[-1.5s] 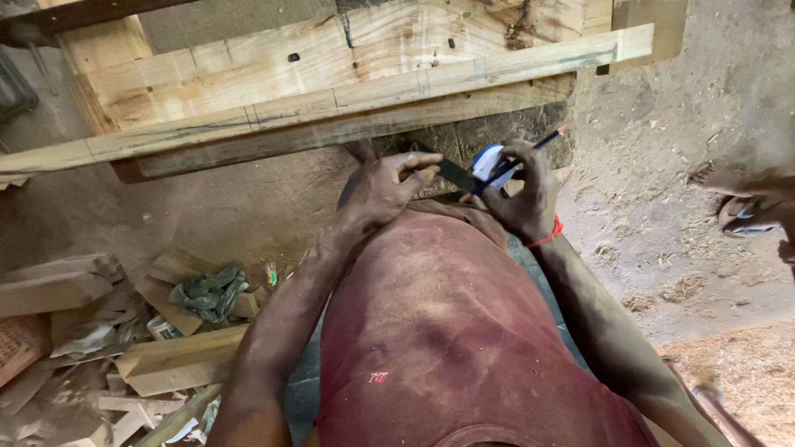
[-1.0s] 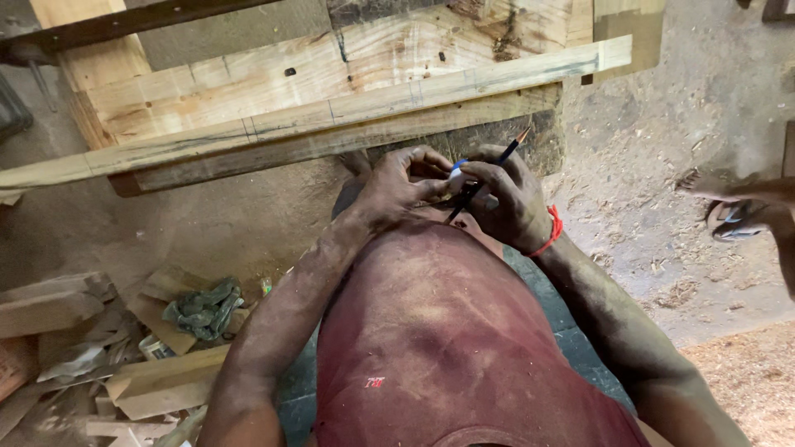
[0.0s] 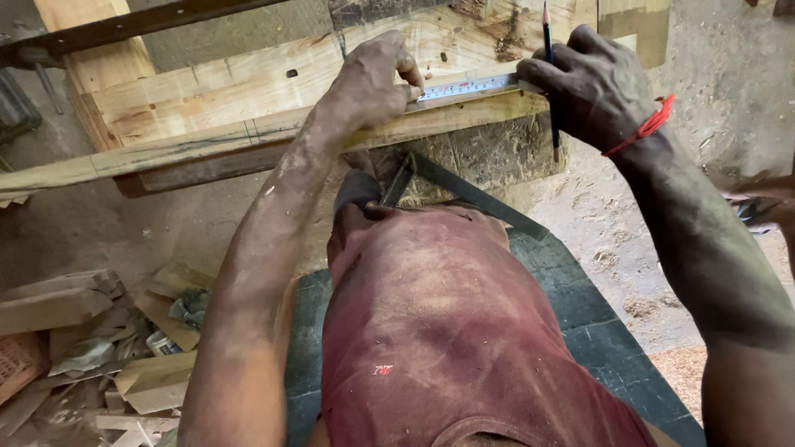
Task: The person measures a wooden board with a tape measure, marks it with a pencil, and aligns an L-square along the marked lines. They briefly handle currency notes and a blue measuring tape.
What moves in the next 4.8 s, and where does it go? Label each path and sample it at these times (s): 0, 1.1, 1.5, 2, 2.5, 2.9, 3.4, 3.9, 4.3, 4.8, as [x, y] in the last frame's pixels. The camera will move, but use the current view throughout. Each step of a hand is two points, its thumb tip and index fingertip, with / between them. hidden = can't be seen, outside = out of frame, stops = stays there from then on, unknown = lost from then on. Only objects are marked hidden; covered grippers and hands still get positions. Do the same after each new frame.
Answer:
blue and white tape measure: [522, 81] [516, 82] [516, 73] [514, 74] [512, 72] [514, 68] stops
dark blue pencil: [550, 82] [543, 79] [536, 82] stops
right hand: [530, 81]/[526, 75] [536, 88]/[516, 69] [535, 80]/[499, 83] stops

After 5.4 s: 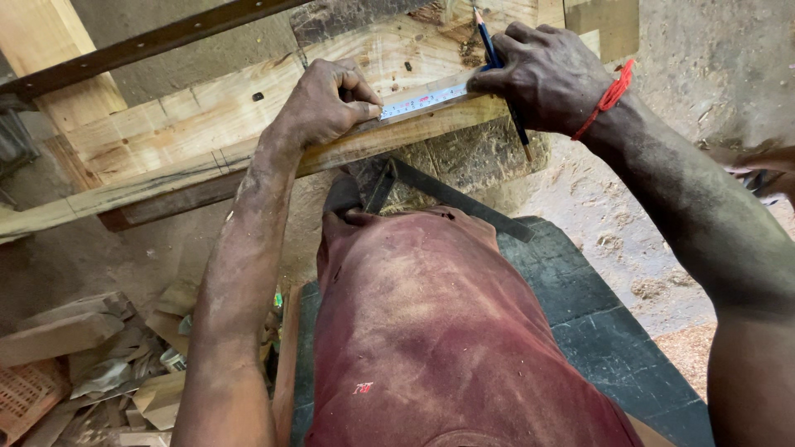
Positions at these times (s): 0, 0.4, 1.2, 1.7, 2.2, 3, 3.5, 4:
blue and white tape measure: [487, 70] [489, 67] [490, 65] [494, 64] [491, 66] [494, 68] [498, 110] [429, 216]
dark blue pencil: [503, 84] [506, 81] [514, 78] [515, 81] [508, 79] [509, 84] [507, 122] [455, 226]
left hand: [378, 110]/[376, 105] [378, 109]/[376, 101] [385, 98]/[384, 91] [384, 99]/[382, 92] [381, 102]/[379, 96] [381, 107]/[382, 99] [364, 126]/[371, 132] [398, 202]/[399, 196]
right hand: [500, 90]/[472, 83] [506, 93]/[476, 85] [499, 91]/[479, 79] [500, 91]/[481, 80] [498, 83]/[476, 81] [504, 90]/[479, 86] [497, 124]/[471, 119] [444, 231]/[445, 224]

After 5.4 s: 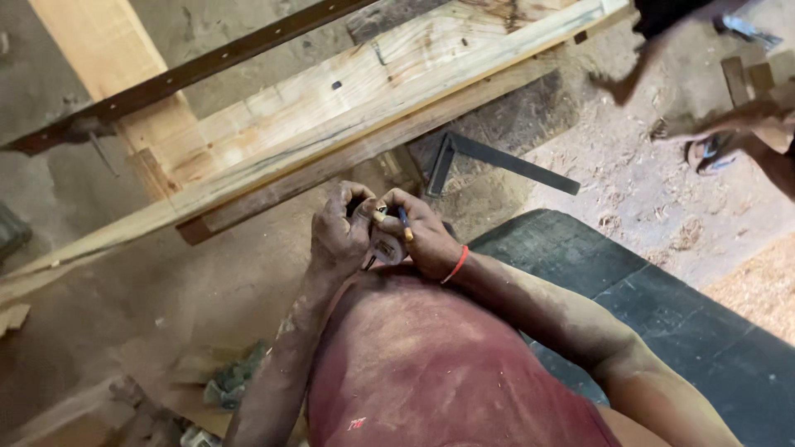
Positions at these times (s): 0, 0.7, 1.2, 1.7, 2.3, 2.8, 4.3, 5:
blue and white tape measure: [388, 247] [450, 177] [551, 89] [568, 68] [555, 74] stops
dark blue pencil: [402, 220] [431, 161] [530, 102] [531, 107] [592, 171] [568, 103] hidden [626, 106]
black metal L-square: [492, 155] [492, 155] [492, 155] [479, 145] [484, 156] [457, 104] [362, 74] [361, 76]
currency notes: hidden hidden hidden hidden hidden outside [607, 33] [600, 79]
left hand: [368, 200]/[366, 198] [414, 217]/[408, 182] [438, 171]/[419, 137] [434, 159]/[415, 137] [424, 179]/[397, 141] [379, 180]/[329, 141] [298, 145]/[251, 125] [297, 146]/[248, 128]
right hand: [377, 217]/[377, 216] [443, 159]/[444, 158] [524, 106]/[529, 99] [521, 96]/[534, 83] [574, 154]/[573, 166] [556, 72]/[556, 60] [595, 41]/[593, 35] [626, 75]/[594, 75]

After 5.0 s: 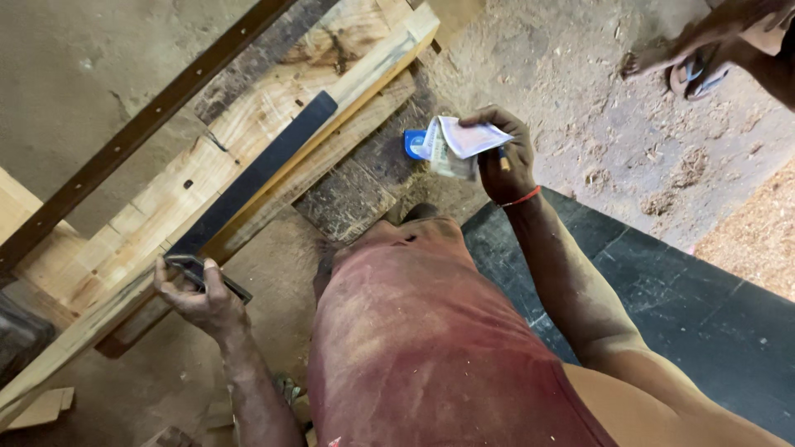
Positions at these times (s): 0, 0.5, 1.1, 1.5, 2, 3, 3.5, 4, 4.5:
dark blue pencil: [502, 154] [479, 184] [461, 228] [471, 212] hidden hidden hidden [450, 219] [456, 215]
black metal L-square: [242, 190] [244, 190] [248, 188] [247, 189] [246, 188] [215, 225] [235, 224] [237, 220] [243, 218]
currency notes: [462, 142] [446, 188] [431, 236] [442, 216] [467, 234] [483, 251] hidden hidden hidden
left hand: [209, 264]/[160, 260] [211, 263]/[162, 257] [211, 267]/[162, 259] [211, 267]/[160, 260] [211, 266]/[163, 261] [175, 297]/[131, 287] [186, 293]/[146, 277] [189, 283]/[152, 266] [195, 280]/[159, 264]
right hand: [490, 128]/[466, 126] [464, 182]/[449, 178] [453, 251]/[435, 226] [456, 221]/[444, 187] [468, 243]/[462, 238] [488, 267]/[463, 255] [456, 246]/[446, 243] [454, 236]/[448, 236] [468, 218]/[456, 220]

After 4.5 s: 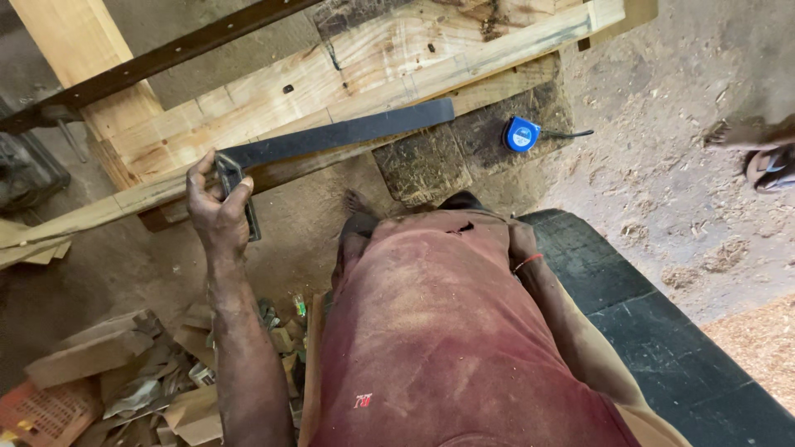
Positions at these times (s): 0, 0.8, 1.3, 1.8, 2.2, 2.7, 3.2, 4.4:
dark blue pencil: [497, 214] [506, 213] [507, 210] [506, 206] [510, 204] [511, 206] hidden [467, 55]
left hand: [246, 182]/[214, 153] [242, 182]/[208, 154] [247, 184]/[209, 156] [244, 190]/[204, 160] [244, 190]/[204, 160] [244, 190]/[202, 162] [242, 192]/[203, 166] [253, 194]/[212, 168]
right hand: [506, 221]/[492, 219] [486, 233]/[489, 232] [484, 228]/[485, 225] [482, 217]/[485, 219] [487, 218]/[490, 218] [485, 221]/[492, 223] [490, 226]/[498, 228] [427, 59]/[409, 79]

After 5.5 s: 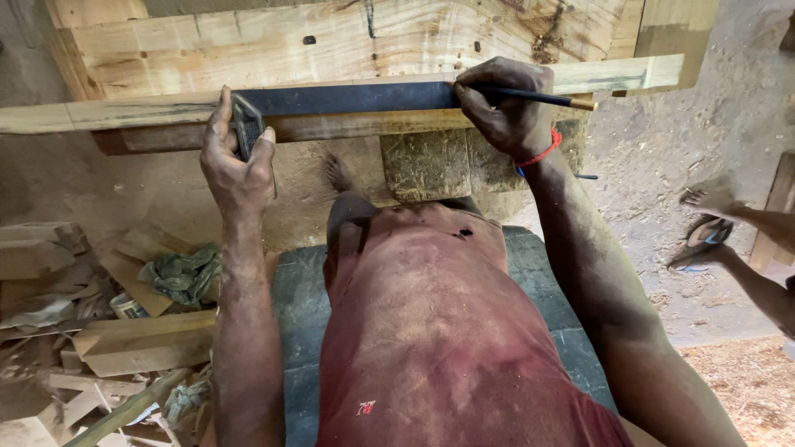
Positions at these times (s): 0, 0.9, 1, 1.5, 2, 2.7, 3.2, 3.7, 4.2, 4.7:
dark blue pencil: [524, 96] [524, 98] [523, 100] [527, 98] [529, 96] [549, 90] [534, 99] stops
right hand: [461, 83]/[460, 79] [462, 86]/[461, 82] [462, 88]/[462, 83] [465, 88]/[462, 83] [465, 85]/[462, 80] [478, 80]/[472, 83] [472, 86]/[470, 85] stops

